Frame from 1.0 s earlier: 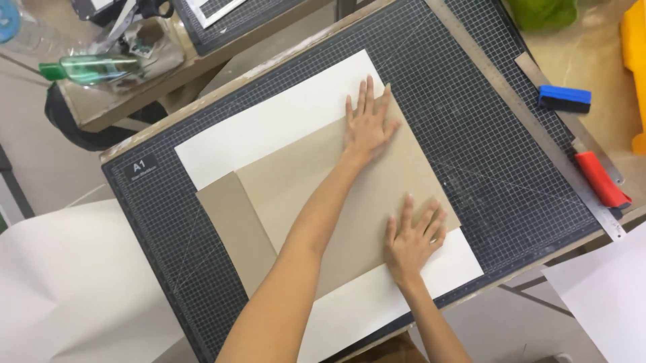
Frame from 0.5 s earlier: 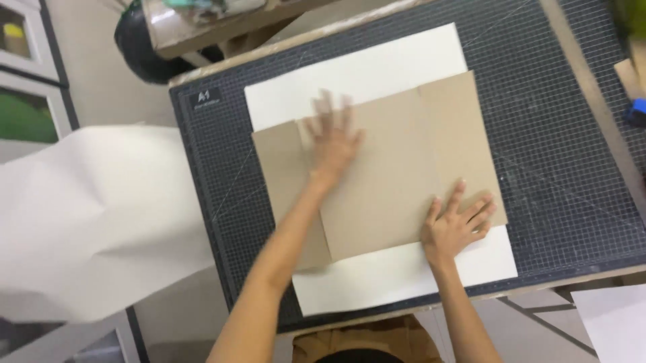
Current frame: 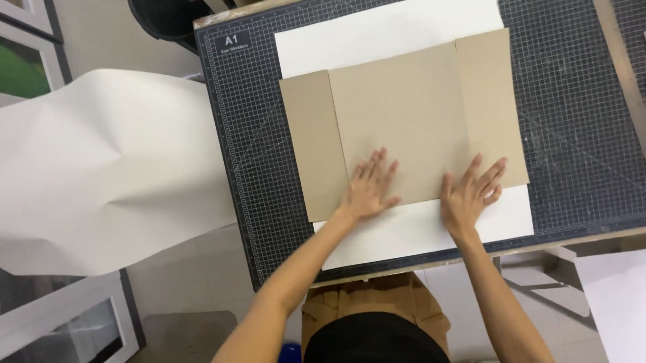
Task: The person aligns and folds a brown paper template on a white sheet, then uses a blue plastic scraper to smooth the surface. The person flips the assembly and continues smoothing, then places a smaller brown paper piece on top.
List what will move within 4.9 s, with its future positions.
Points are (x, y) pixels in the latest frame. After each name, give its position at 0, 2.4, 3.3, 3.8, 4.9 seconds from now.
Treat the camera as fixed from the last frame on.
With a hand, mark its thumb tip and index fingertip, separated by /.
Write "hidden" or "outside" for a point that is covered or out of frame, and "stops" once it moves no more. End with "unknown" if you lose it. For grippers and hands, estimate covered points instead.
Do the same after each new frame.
white paper sheet with attached brown cardboard: (404, 133) (413, 106) (386, 142) stops
blue plastic scraper: outside outside outside (645, 85) (438, 176)
left hand: (401, 201)/(399, 162) (282, 117)/(279, 112) (482, 212)/(499, 199) (474, 226)/(485, 194) (472, 233)/(482, 200)
right hand: (448, 172)/(479, 153) outside outside outside (455, 172)/(440, 161)

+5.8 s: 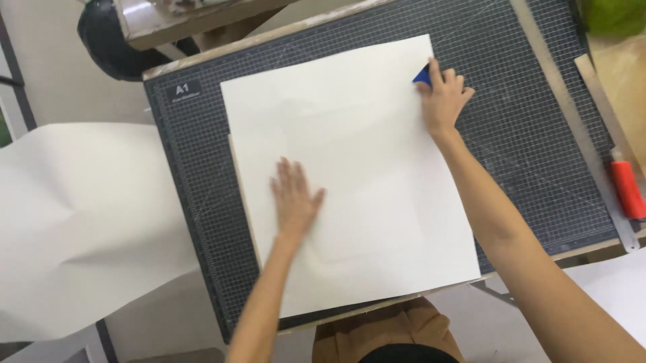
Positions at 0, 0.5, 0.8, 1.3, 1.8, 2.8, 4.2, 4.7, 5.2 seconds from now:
blue plastic scraper: (424, 77) (351, 107) (230, 134) (393, 85) (396, 82) (398, 205) (252, 166) (239, 185) (213, 210)
left hand: (324, 190)/(297, 164) (307, 188)/(284, 161) (309, 188)/(286, 161) (310, 188)/(285, 160) (311, 187)/(284, 158) (313, 193)/(289, 158) (234, 192)/(242, 167) (331, 277)/(341, 254) (335, 280)/(342, 255)
right hand: (418, 82)/(432, 59) (372, 113)/(379, 104) (248, 143)/(250, 128) (397, 95)/(411, 73) (397, 93)/(397, 72) (399, 199)/(417, 185) (285, 159)/(276, 145) (271, 178)/(262, 171) (245, 203)/(231, 197)

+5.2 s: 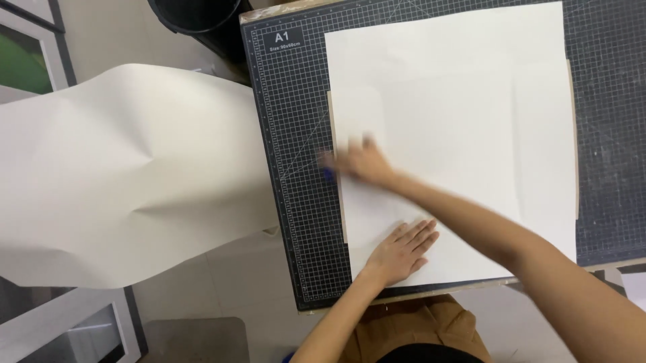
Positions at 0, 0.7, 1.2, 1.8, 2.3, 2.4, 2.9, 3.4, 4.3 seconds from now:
blue plastic scraper: (329, 168) (326, 81) (380, 77) (353, 72) (483, 58) (509, 56) (562, 55) (551, 52) (347, 91)
left hand: (428, 259)/(439, 234) (441, 242)/(456, 218) (519, 145)/(513, 121) (524, 137)/(542, 108) (531, 142)/(547, 108) (532, 141)/(548, 107) (534, 138)/(550, 106) (483, 149)/(496, 124) (392, 173)/(363, 135)
right hand: (338, 168)/(323, 160) (325, 88)/(316, 68) (380, 87)/(368, 65) (353, 82)/(341, 60) (482, 67)/(473, 46) (507, 65)/(499, 43) (558, 64)/(554, 43) (543, 61)/(562, 38) (342, 98)/(345, 78)

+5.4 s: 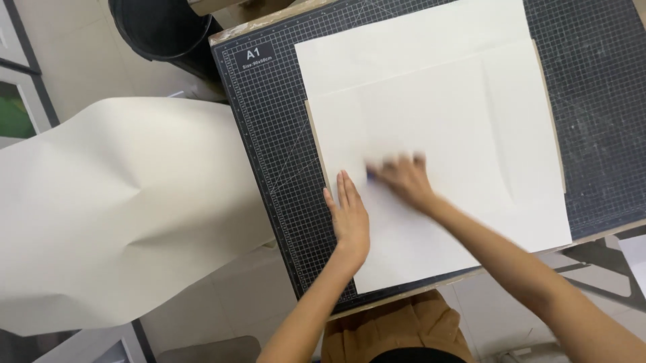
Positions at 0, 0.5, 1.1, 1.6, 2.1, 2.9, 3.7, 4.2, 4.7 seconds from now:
blue plastic scraper: (372, 173) (351, 200) (403, 149) (484, 193) (507, 92) (511, 187) (500, 48) (492, 47) (498, 70)
left hand: (353, 215)/(351, 186) (382, 287)/(380, 250) (367, 287)/(382, 262) (383, 305)/(379, 272) (495, 245)/(499, 218) (494, 211)/(476, 165) (500, 213)/(508, 162) (500, 214)/(504, 162) (503, 205)/(498, 155)
right hand: (386, 175)/(374, 168) (370, 189)/(342, 188) (410, 163)/(406, 151) (477, 197)/(483, 188) (500, 106)/(509, 85) (514, 184)/(507, 175) (493, 64)/(498, 50) (484, 62)/(493, 43) (493, 78)/(502, 55)

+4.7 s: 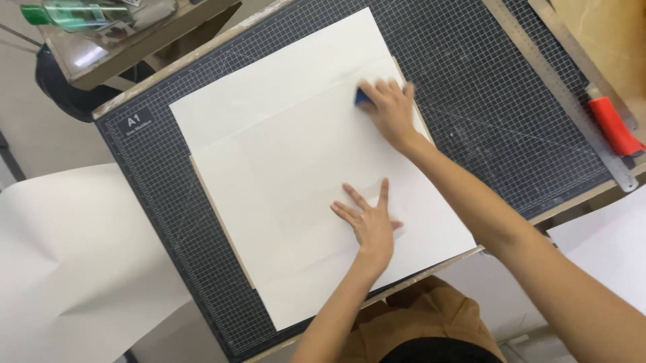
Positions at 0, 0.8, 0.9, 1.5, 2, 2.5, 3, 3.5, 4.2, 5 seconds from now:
white paper sheet with attached brown cardboard: (324, 169) (324, 169) (324, 169) (324, 169) (324, 143) (322, 149) (327, 148) (326, 150) (321, 156) (326, 145)
blue plastic scraper: (362, 97) (405, 171) (402, 133) (403, 154) (408, 187) (397, 188) (387, 162) (348, 105) (327, 72) (343, 44)
left hand: (397, 225)/(381, 178) (369, 96)/(345, 54) (366, 96)/(345, 58) (367, 97)/(343, 56) (381, 125)/(417, 90) (404, 130)/(421, 109) (405, 130)/(416, 111) (403, 128)/(426, 113) (412, 126)/(442, 100) (371, 158)/(345, 103)
right hand: (362, 104)/(361, 83) (401, 172)/(405, 154) (399, 147)/(406, 127) (399, 154)/(400, 141) (414, 195)/(412, 182) (389, 193)/(395, 178) (378, 165)/(384, 153) (342, 115)/(346, 104) (337, 84)/(339, 71) (343, 58)/(342, 38)

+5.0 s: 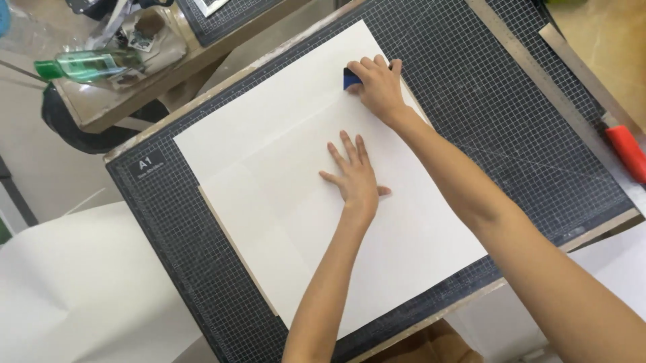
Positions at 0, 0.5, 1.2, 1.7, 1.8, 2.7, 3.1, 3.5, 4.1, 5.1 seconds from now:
blue plastic scraper: (352, 78) (374, 125) (438, 234) (449, 231) (453, 226) (439, 235) (402, 260) (326, 294) hidden (403, 247)
left hand: (387, 193)/(358, 139) (393, 191)/(351, 136) (378, 184)/(363, 135) (453, 339)/(460, 314) (417, 273)/(417, 255) (423, 214)/(430, 184) (421, 213)/(430, 181) (419, 214)/(425, 178) (383, 199)/(382, 176) (454, 310)/(450, 265)
right hand: (352, 91)/(351, 71) (373, 130)/(369, 116) (436, 234)/(428, 219) (448, 242)/(438, 219) (457, 235)/(446, 216) (437, 245)/(424, 241) (407, 264)/(387, 267) (334, 328)/(319, 300) (329, 339)/(320, 333) (401, 251)/(387, 250)

